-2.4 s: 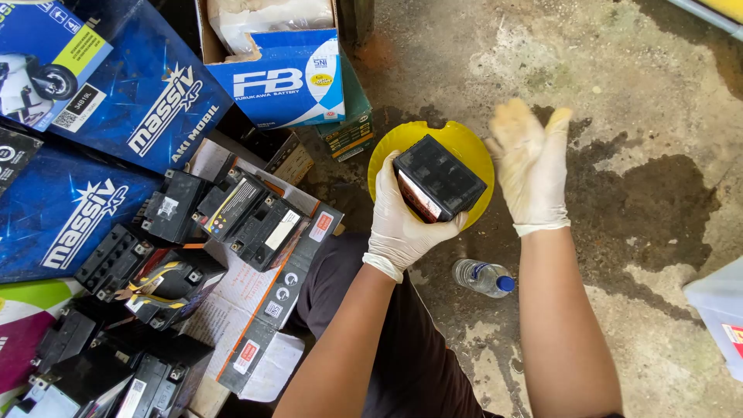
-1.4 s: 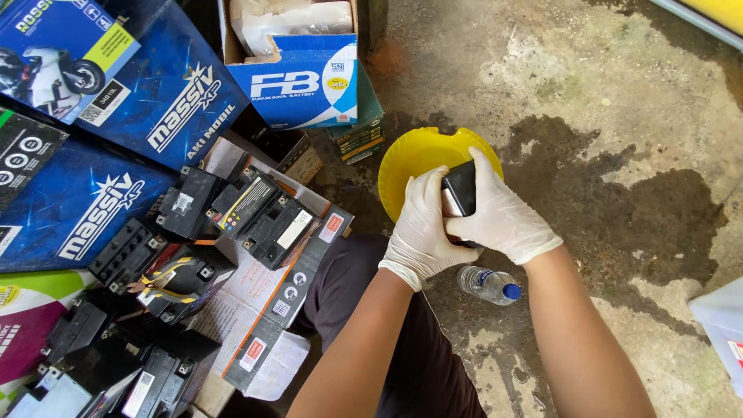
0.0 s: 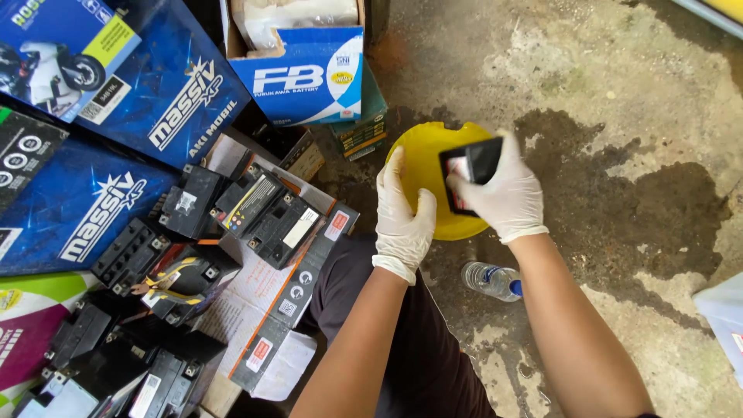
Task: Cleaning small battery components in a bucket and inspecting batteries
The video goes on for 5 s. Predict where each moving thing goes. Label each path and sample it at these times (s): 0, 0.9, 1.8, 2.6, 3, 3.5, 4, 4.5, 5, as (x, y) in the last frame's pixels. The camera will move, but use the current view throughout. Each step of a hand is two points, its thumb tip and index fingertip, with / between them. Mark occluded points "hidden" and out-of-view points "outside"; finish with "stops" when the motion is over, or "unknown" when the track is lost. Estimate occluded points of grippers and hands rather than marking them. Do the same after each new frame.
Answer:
small black battery with red and white label: (474, 174) (474, 178) (482, 208) (524, 165) (490, 165) (489, 159) (477, 176) (470, 181) (468, 164)
left hand: (421, 195)/(400, 148) (452, 195)/(474, 167) (489, 216)/(494, 203) (478, 232)/(446, 166) (415, 181)/(389, 152) (414, 179)/(402, 159) (416, 191)/(455, 201) (449, 187)/(478, 196) (462, 211)/(473, 218)
right hand: (444, 174)/(491, 133) (471, 150)/(454, 169) (516, 235)/(547, 172) (487, 188)/(539, 149) (460, 176)/(509, 148) (457, 171)/(505, 146) (439, 174)/(485, 163) (439, 185)/(478, 171) (443, 178)/(488, 153)

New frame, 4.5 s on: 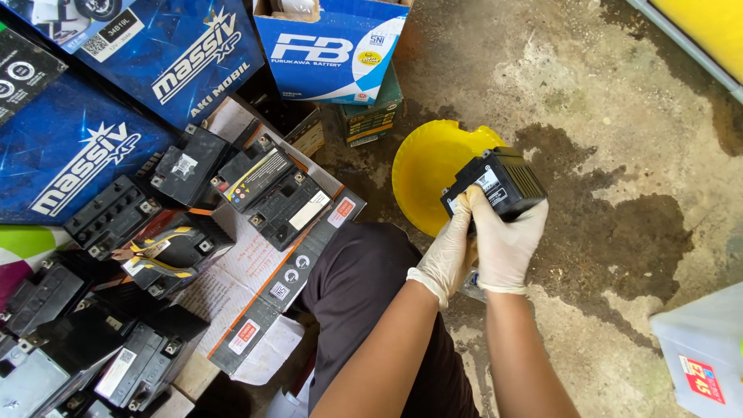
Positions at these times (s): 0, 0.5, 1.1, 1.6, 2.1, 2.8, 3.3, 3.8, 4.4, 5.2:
small black battery with red and white label: (493, 188) (491, 170) (511, 160) (514, 165) (520, 170) (499, 208) (485, 208) (489, 224) (596, 193) (558, 149)
left hand: (476, 191)/(493, 204) (474, 216)/(479, 225) (485, 236)/(487, 234) (482, 247)/(484, 243) (484, 247)/(486, 243) (508, 232)/(480, 203) (499, 227)/(465, 217) (510, 215)/(477, 219) (456, 219)/(474, 218) (442, 213)/(464, 218)
right hand: (463, 187)/(505, 179) (463, 180)/(512, 163) (481, 164)/(531, 148) (483, 168)/(537, 154) (494, 164)/(539, 161) (516, 207)/(507, 199) (539, 218)/(514, 207) (480, 229)/(515, 212) (545, 202)/(629, 192) (518, 147)/(580, 135)

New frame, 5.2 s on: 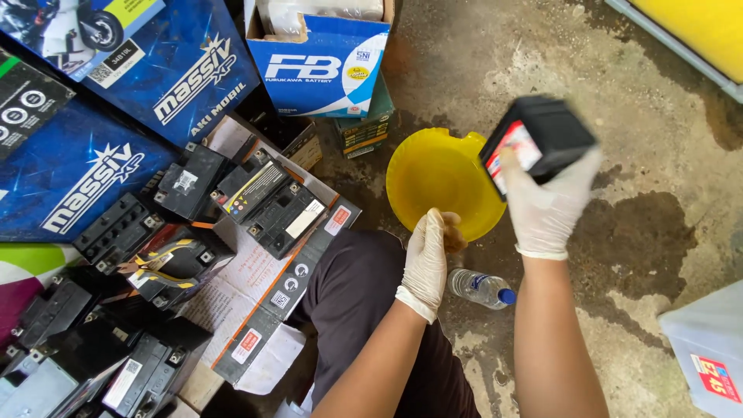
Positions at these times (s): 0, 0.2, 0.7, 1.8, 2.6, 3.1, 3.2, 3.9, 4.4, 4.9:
small black battery with red and white label: (536, 145) (478, 188) (597, 181) (533, 160) (477, 185) (478, 190) (485, 196) (502, 189) (507, 209) (531, 219)
left hand: (431, 213)/(454, 217) (439, 217)/(462, 225) (444, 221)/(468, 232) (420, 188)/(415, 163) (417, 179)/(428, 165) (418, 185)/(418, 162) (420, 187)/(419, 163) (426, 193)/(430, 172) (437, 241)/(446, 203) (420, 235)/(440, 208)
right hand: (499, 146)/(556, 131) (456, 194)/(498, 180) (626, 202)/(611, 142) (507, 164)/(565, 137) (457, 182)/(501, 170) (458, 188)/(505, 172) (469, 189)/(511, 179) (486, 176)/(525, 179) (554, 211)/(518, 179) (576, 229)/(508, 178)

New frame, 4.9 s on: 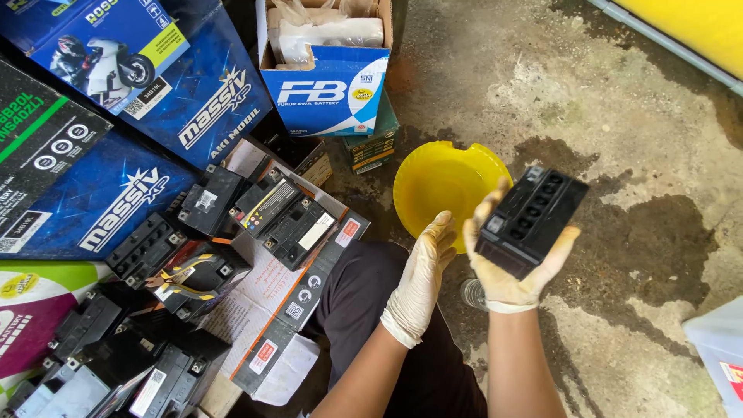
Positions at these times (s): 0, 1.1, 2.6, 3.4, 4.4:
small black battery with red and white label: (532, 221) (562, 134) (467, 209) stops
left hand: (426, 240)/(445, 215) (434, 225)/(434, 197) (421, 190)/(445, 198) (429, 196)/(466, 200) (426, 195)/(463, 203)
right hand: (575, 228)/(508, 183) (486, 165)/(546, 141) (439, 214)/(481, 201) (522, 211)/(559, 176) (555, 233)/(603, 198)

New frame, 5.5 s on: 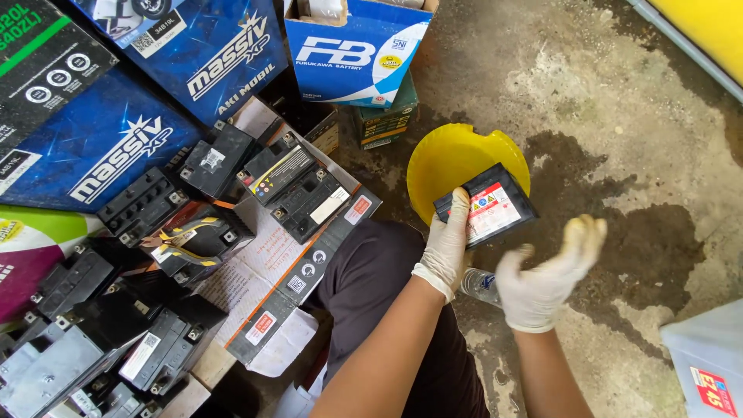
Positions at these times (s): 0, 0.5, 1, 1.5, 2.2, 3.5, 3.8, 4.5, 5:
small black battery with red and white label: (485, 207) (494, 217) (489, 213) (590, 151) (557, 143) (538, 180) (538, 191) (549, 216) (674, 190)
left hand: (459, 190)/(470, 194) (484, 197)/(477, 202) (477, 192)/(461, 196) (435, 204)/(432, 178) (440, 201)/(433, 183) (448, 203)/(438, 187) (490, 216)/(467, 194) (529, 262)/(503, 191) (450, 211)/(451, 182)
right hand: (537, 250)/(578, 224) (510, 220)/(509, 209) (505, 216)/(485, 203) (539, 174)/(607, 144) (513, 154)/(572, 148) (521, 169)/(547, 173) (550, 194)/(540, 189) (576, 253)/(552, 181) (679, 204)/(730, 185)

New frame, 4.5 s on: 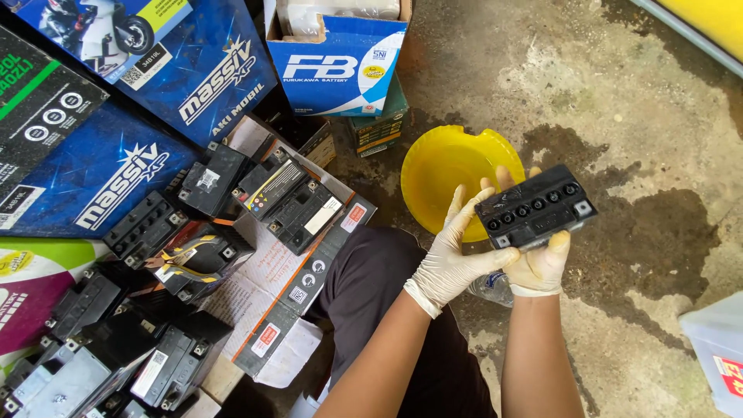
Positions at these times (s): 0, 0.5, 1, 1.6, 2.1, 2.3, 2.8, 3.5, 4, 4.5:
small black battery with red and white label: (535, 209) (656, 174) (524, 149) (489, 172) (506, 171) (553, 150) (568, 152) (501, 175) (587, 187) (524, 206)
left hand: (517, 256)/(488, 187) (438, 211)/(441, 182) (432, 201)/(436, 179) (431, 199)/(435, 180) (430, 203)/(435, 182) (425, 208)/(431, 181) (415, 207)/(416, 186) (426, 206)/(431, 187) (420, 206)/(428, 187) (538, 253)/(487, 193)
right hand: (563, 244)/(537, 173) (661, 188)/(711, 165) (487, 156)/(546, 132) (463, 176)/(512, 158) (481, 172)/(536, 153) (520, 150)/(577, 144) (522, 146)/(597, 138) (472, 170)/(517, 156) (617, 197)/(593, 158) (562, 186)/(533, 180)

